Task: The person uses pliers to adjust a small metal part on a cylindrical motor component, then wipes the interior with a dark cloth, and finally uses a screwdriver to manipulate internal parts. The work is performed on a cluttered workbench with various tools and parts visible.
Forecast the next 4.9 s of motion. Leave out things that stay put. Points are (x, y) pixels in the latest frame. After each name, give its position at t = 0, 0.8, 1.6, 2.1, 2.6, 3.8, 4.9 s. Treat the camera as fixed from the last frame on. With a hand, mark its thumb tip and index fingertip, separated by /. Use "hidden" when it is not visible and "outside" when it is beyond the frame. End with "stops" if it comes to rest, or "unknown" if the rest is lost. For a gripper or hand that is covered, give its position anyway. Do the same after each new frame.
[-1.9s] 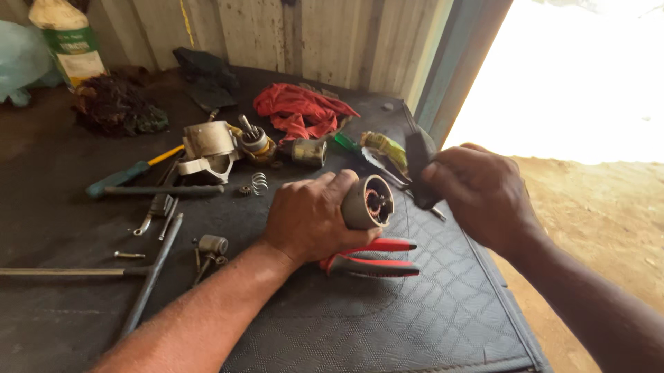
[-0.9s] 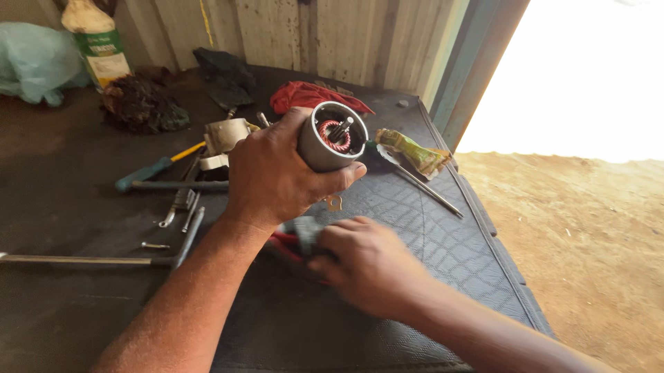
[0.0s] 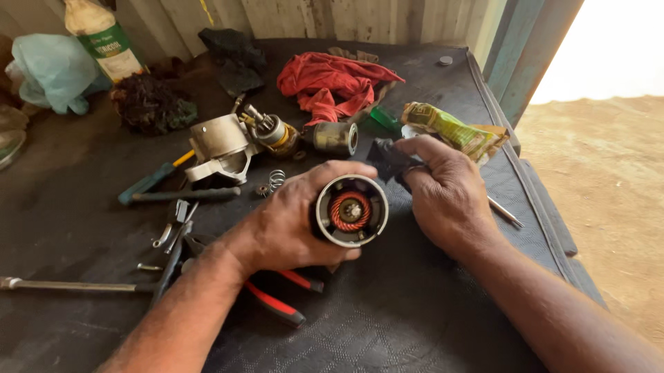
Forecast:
cylindrical metal motor housing with copper armature: (351, 210) (310, 184) (324, 188) (355, 194) (347, 188) (252, 126) (225, 123)
small dark cloth: (390, 161) (383, 171) (345, 266) (369, 233) (397, 193) (406, 187) (395, 201)
left hand: (356, 256)/(372, 174) (304, 181)/(337, 155) (308, 191)/(348, 166) (392, 238)/(360, 162) (352, 204)/(338, 165) (295, 140)/(262, 113) (279, 136)/(221, 85)
right hand: (410, 167)/(395, 149) (393, 164)/(394, 168) (345, 236)/(333, 237) (382, 222)/(379, 192) (368, 203)/(381, 180) (375, 190)/(390, 176) (376, 210)/(382, 177)

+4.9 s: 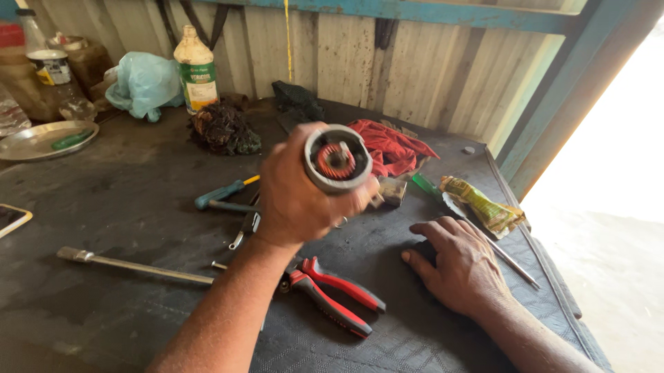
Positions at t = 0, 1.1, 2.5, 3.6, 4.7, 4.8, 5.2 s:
cylindrical metal motor housing with copper armature: (336, 161) (380, 233) (394, 229) (401, 242) (372, 226) stops
small dark cloth: (423, 252) (455, 221) (413, 225) (444, 227) (428, 224) (427, 216) (481, 226)
left hand: (376, 179)/(341, 134) (382, 272)/(396, 211) (396, 268)/(401, 211) (403, 277)/(410, 215) (385, 270)/(391, 205) (386, 267)/(387, 211) (383, 270)/(393, 202)
right hand: (407, 256)/(414, 230) (441, 226)/(456, 198) (430, 240)/(415, 223) (427, 259)/(420, 239) (417, 261)/(400, 249) (427, 258)/(412, 249) (463, 209)/(466, 216)

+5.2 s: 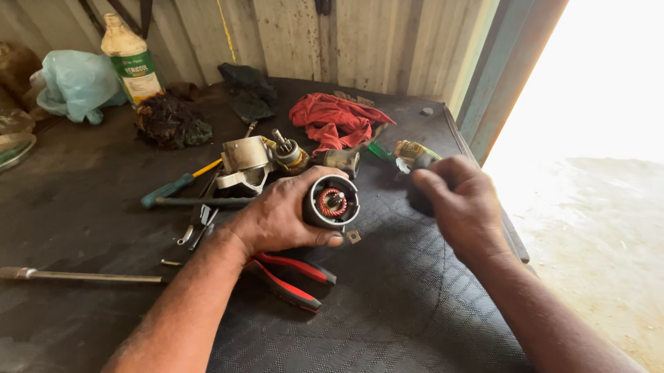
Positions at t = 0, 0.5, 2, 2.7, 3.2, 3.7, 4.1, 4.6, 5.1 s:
cylindrical metal motor housing with copper armature: (331, 202) (333, 215) (314, 203) (340, 222) (354, 216) (373, 220) (365, 202) (365, 207) (348, 207)
small dark cloth: (421, 189) (391, 193) (406, 250) (406, 250) (406, 250) (406, 250) (392, 226) (340, 232) (344, 223)
left hand: (342, 245)/(346, 176) (336, 255)/(347, 197) (317, 245)/(335, 185) (339, 250)/(361, 200) (356, 253)/(372, 192) (371, 250)/(382, 192) (369, 239)/(367, 171) (371, 244)/(370, 176) (366, 246)/(364, 170)
right hand: (419, 174)/(424, 180) (377, 216)/(394, 215) (358, 230)/(362, 202) (382, 194)/(390, 197) (386, 195)/(395, 195) (395, 190)/(402, 190) (408, 169)/(422, 165) (410, 162)/(419, 168) (371, 215)/(371, 199)

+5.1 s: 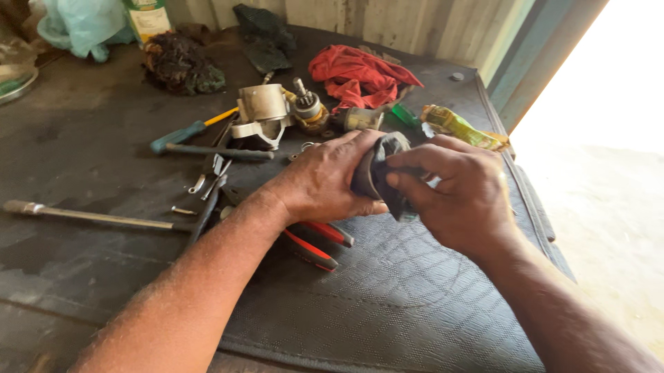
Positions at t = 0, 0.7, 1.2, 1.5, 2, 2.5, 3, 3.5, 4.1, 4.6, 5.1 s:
cylindrical metal motor housing with copper armature: (367, 171) (367, 162) (374, 163) (393, 187) (391, 180) (394, 187) (396, 197) (388, 193) (382, 187) (384, 194) (385, 197)
small dark cloth: (392, 174) (437, 158) (425, 181) (456, 211) (486, 164) (476, 196) (472, 196) (460, 239) hidden hidden hidden
left hand: (382, 213)/(388, 133) (373, 205)/(378, 138) (384, 195)/(377, 137) (390, 215)/(396, 152) (387, 214)/(395, 147) (389, 216)/(400, 155) (386, 230)/(409, 165) (382, 228)/(404, 165) (379, 226)/(396, 162) (379, 233)/(398, 167) (380, 238)/(403, 166)
right hand: (392, 180)/(393, 163) (421, 156)/(417, 139) (400, 156)/(421, 163) (431, 169)/(439, 172) (460, 134)/(463, 130) (460, 175)/(448, 164) (465, 178)/(460, 182) (406, 202)/(410, 198) (397, 198)/(402, 189) (404, 198)/(413, 192) (412, 209)/(403, 204)

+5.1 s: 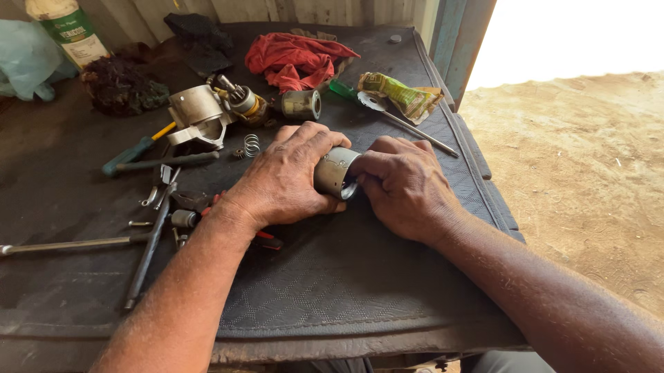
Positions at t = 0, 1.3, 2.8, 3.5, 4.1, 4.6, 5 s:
cylindrical metal motor housing with copper armature: (336, 173) (333, 172) (332, 175) (324, 175) (322, 173) (323, 174) (325, 177)
small dark cloth: hidden (381, 138) hidden hidden hidden (366, 177) (348, 190)
left hand: (340, 213)/(348, 140) (332, 204)/(346, 138) (328, 211)/(339, 143) (325, 210)/(335, 143) stops
right hand: (363, 179)/(354, 176) (396, 126)/(390, 128) (378, 203)/(378, 202) (345, 190)/(356, 187) (335, 188)/(347, 186) (354, 183)/(357, 172) (359, 189)/(355, 175)

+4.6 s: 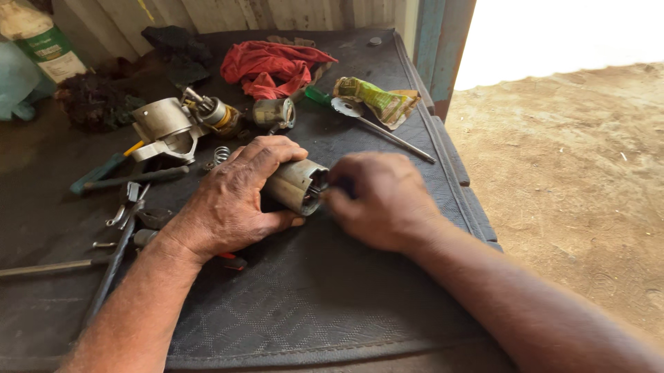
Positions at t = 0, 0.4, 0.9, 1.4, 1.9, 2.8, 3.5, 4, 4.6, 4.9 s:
small dark cloth: (342, 186) (323, 201) (324, 193) (326, 186) hidden hidden hidden hidden hidden hidden
right hand: (328, 194)/(334, 182) (333, 199)/(328, 185) (318, 203)/(324, 194) (318, 202)/(340, 200) (316, 201)/(334, 202) (318, 198)/(339, 202) (319, 199)/(336, 200) (320, 200)/(340, 202) (317, 196)/(333, 193) (320, 195)/(335, 194)

